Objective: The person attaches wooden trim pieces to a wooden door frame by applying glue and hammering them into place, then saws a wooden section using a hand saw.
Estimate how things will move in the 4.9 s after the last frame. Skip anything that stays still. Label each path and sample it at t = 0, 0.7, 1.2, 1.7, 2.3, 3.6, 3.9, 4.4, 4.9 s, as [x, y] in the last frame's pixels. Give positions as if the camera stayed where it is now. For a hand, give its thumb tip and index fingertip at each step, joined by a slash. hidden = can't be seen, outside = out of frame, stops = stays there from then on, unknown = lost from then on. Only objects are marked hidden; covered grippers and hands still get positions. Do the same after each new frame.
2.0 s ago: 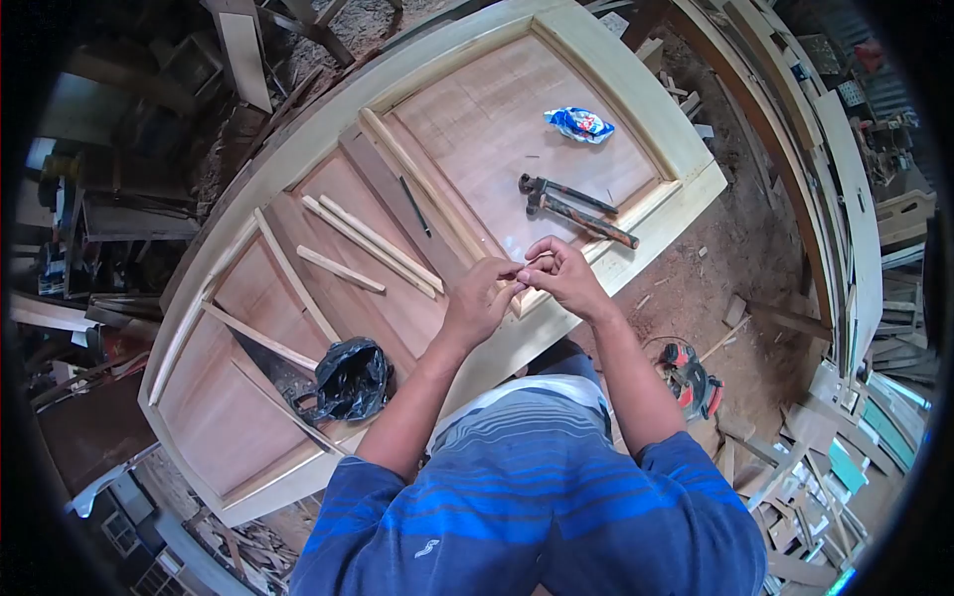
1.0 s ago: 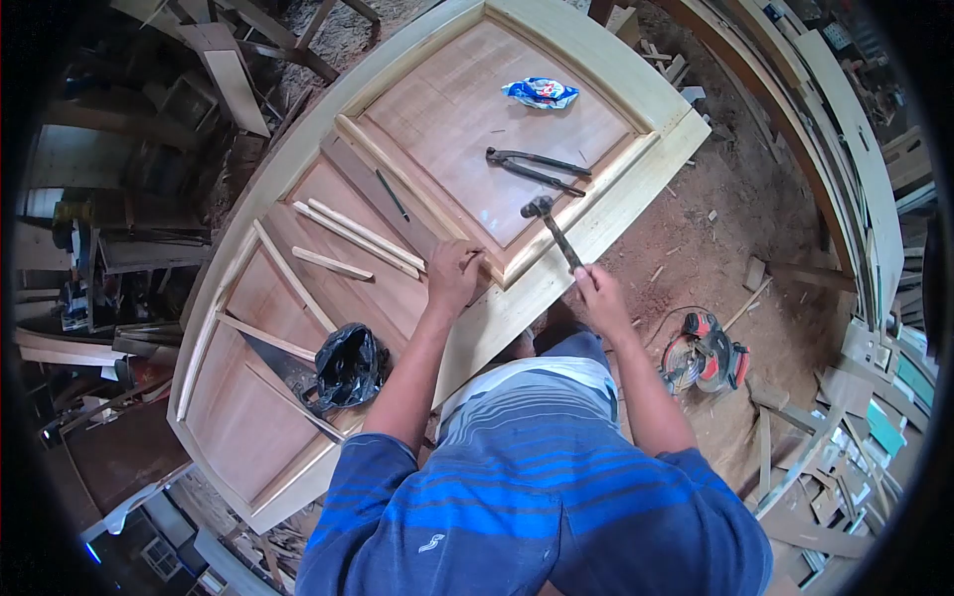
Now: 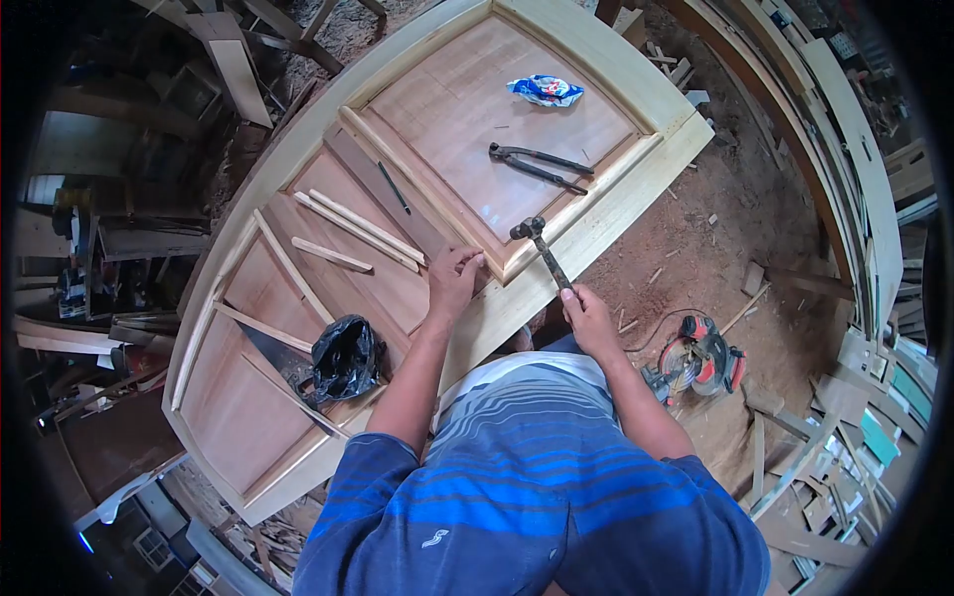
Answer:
hammer: [547, 258] [537, 264] [513, 273] [513, 274] [522, 267] [518, 268] [520, 259] [514, 275] [518, 261]
right hand: [566, 291]/[561, 301] [556, 296]/[558, 295] [537, 299]/[545, 290] [535, 301]/[542, 291] [543, 298]/[553, 290] [542, 298]/[546, 287] stops

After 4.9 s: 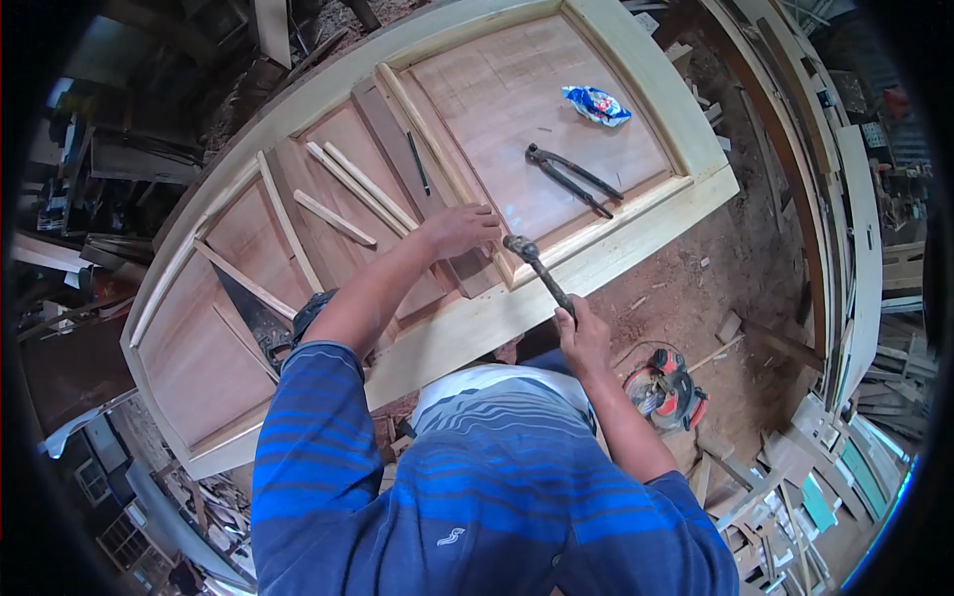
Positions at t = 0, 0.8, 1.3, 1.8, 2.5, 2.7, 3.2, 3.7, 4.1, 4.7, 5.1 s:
hammer: [543, 274] [532, 297] [539, 278] [532, 276] [560, 281] [542, 280] [580, 200] [592, 149] stops
left hand: [487, 251]/[492, 240] [484, 245]/[492, 237] [485, 247]/[489, 237] [484, 244]/[490, 238] [481, 243]/[483, 224] [479, 245]/[485, 223] [486, 247]/[470, 212] [508, 257]/[487, 266] [506, 255]/[491, 274] [512, 258]/[494, 273] [508, 264]/[497, 275]
right hand: [556, 312]/[564, 300] [550, 316]/[558, 308] [555, 311]/[563, 300] [549, 310]/[559, 303] [571, 315]/[578, 307] [561, 311]/[567, 302] [609, 226]/[614, 210] [636, 149]/[638, 131] [666, 139]/[673, 134] [649, 138]/[649, 130] [590, 199]/[587, 179]

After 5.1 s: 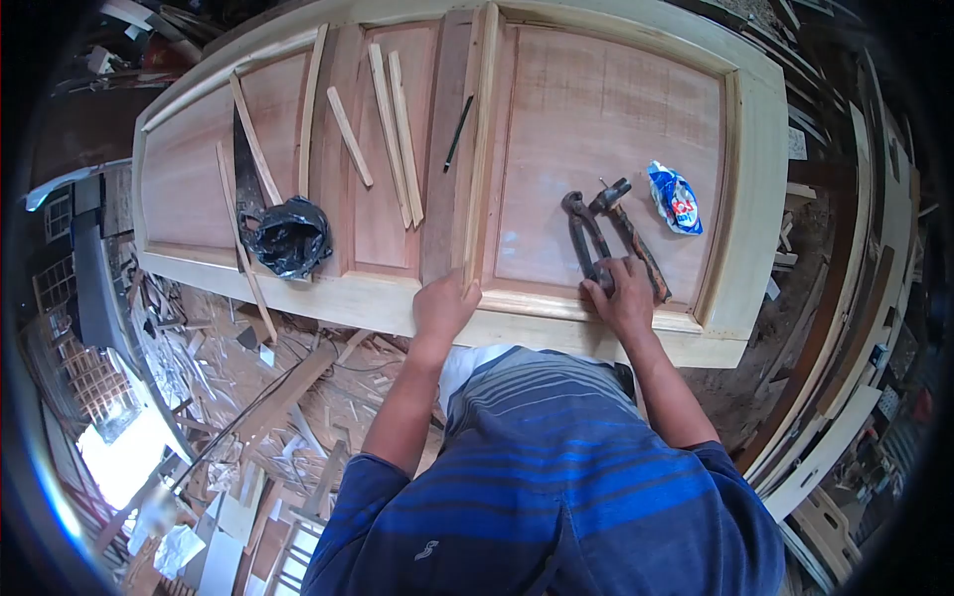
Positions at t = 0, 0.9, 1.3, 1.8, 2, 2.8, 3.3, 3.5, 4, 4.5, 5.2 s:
black plastic bag: [291, 237] [291, 237] [291, 237] [291, 237] [291, 237] [291, 237] [291, 237] [261, 243] [274, 243] [253, 150] [260, 152]
bunch of short wooden trim strips: [391, 137] [391, 137] [391, 137] [391, 137] [391, 137] [391, 137] [391, 137] [372, 111] [380, 132] [372, 167] [372, 167]
left hand: [474, 285]/[459, 286] [455, 305]/[474, 279] [466, 280]/[473, 272] [462, 281]/[472, 255] [460, 310]/[454, 286] [405, 204]/[374, 191] [365, 212]/[348, 188] [311, 235]/[283, 199] [247, 228]/[240, 208] [249, 182]/[229, 161] [274, 261]/[269, 247]
right hand: [590, 286]/[603, 267] [598, 285]/[609, 269] [600, 284]/[609, 271] [597, 284]/[608, 272] [597, 284]/[608, 272] [508, 290]/[516, 271] [397, 224]/[409, 196] [347, 166]/[367, 125] [362, 164]/[388, 149] [440, 229]/[464, 213] [560, 255]/[603, 246]

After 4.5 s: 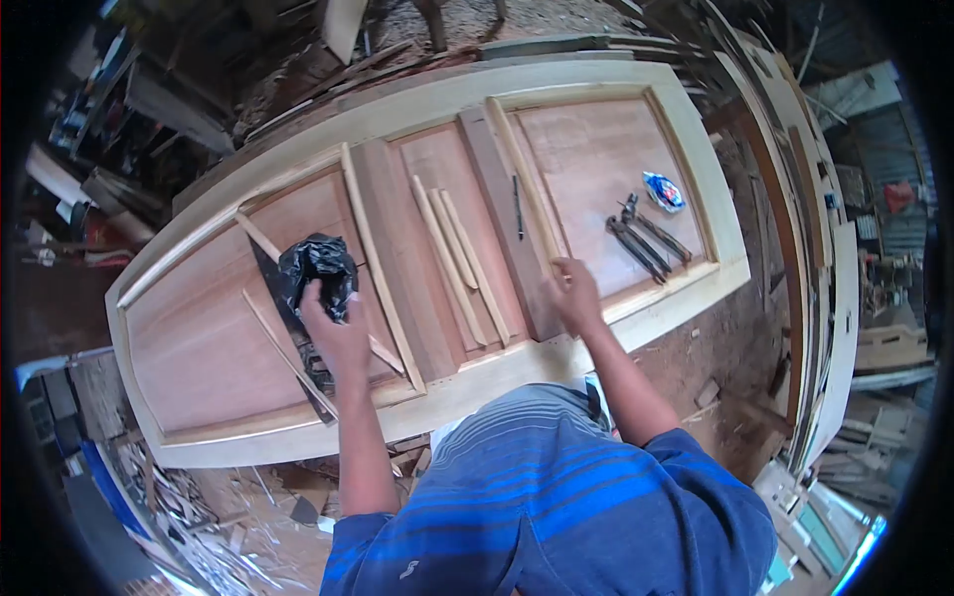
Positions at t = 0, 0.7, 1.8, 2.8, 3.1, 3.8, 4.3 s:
hand saw: [291, 320] [291, 320] [270, 359] [559, 393] stops
left hand: [353, 297]/[315, 283] [381, 386]/[368, 374] [290, 439]/[293, 422] [572, 310]/[583, 278] [573, 310]/[584, 277] [577, 324]/[585, 276] [577, 324]/[585, 273]
right hand: [545, 280]/[555, 261] [618, 266]/[642, 243] [348, 472]/[347, 439] [533, 468]/[535, 468] [536, 466]/[559, 456] [532, 460]/[558, 446] [528, 458]/[551, 443]

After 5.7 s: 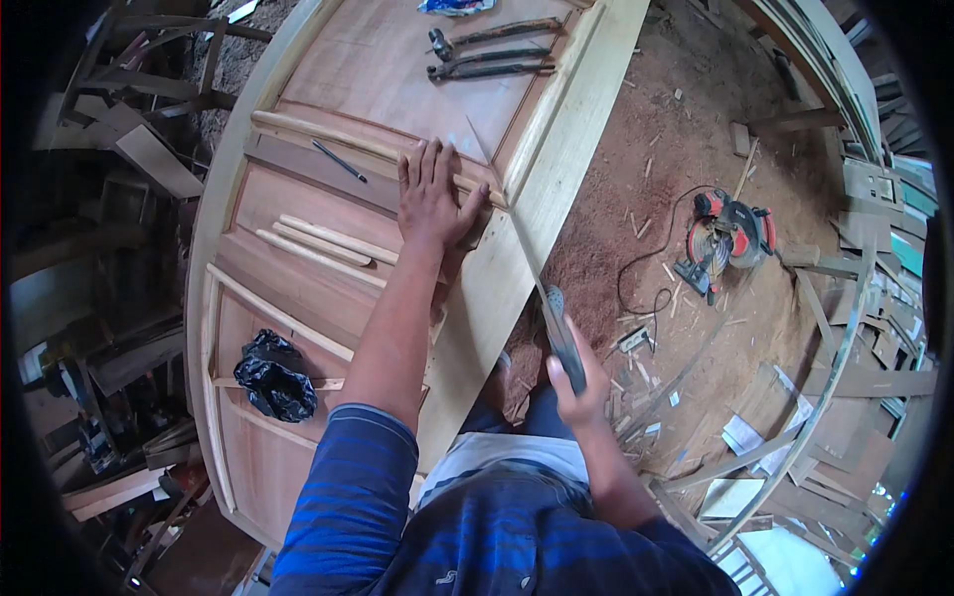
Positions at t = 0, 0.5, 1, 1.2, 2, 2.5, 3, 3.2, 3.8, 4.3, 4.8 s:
hand saw: [534, 276] [533, 264] [526, 249] [545, 303] [546, 308] [551, 321] [546, 303] [532, 275] [555, 330] [553, 323] [544, 302]
right hand: [551, 360]/[567, 319] [552, 358]/[569, 317] [548, 348]/[568, 304] [568, 407]/[582, 367] [566, 411]/[583, 371] [573, 418]/[589, 378] [570, 402]/[582, 363] [557, 364]/[572, 323] [580, 424]/[591, 386] [575, 421]/[588, 383] [565, 391]/[578, 353]

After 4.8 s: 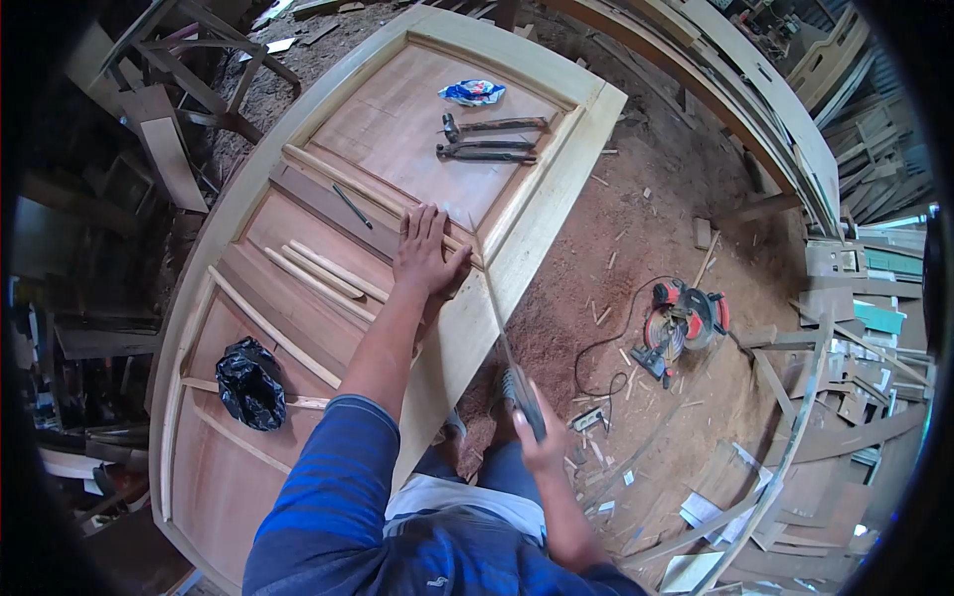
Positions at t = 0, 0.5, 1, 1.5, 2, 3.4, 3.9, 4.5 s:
hammer: [493, 125] [493, 125] [493, 125] [493, 125] [493, 125] [493, 125] [475, 125] [483, 271]
hand saw: [507, 343] [506, 343] [507, 340] [510, 354] [569, 391] [442, 91] stops
left hand: [465, 248]/[442, 211] [467, 250]/[443, 213] [469, 248]/[443, 210] [466, 252]/[443, 214] [463, 247]/[444, 213] [484, 262]/[474, 268] [447, 244]/[427, 227] [432, 237]/[427, 226]
right hand: [520, 418]/[533, 388] [522, 420]/[536, 388] [520, 414]/[533, 383] [526, 439]/[541, 407] [587, 491]/[603, 455] [487, 129]/[478, 99] [490, 123]/[484, 115] [508, 282]/[479, 261]

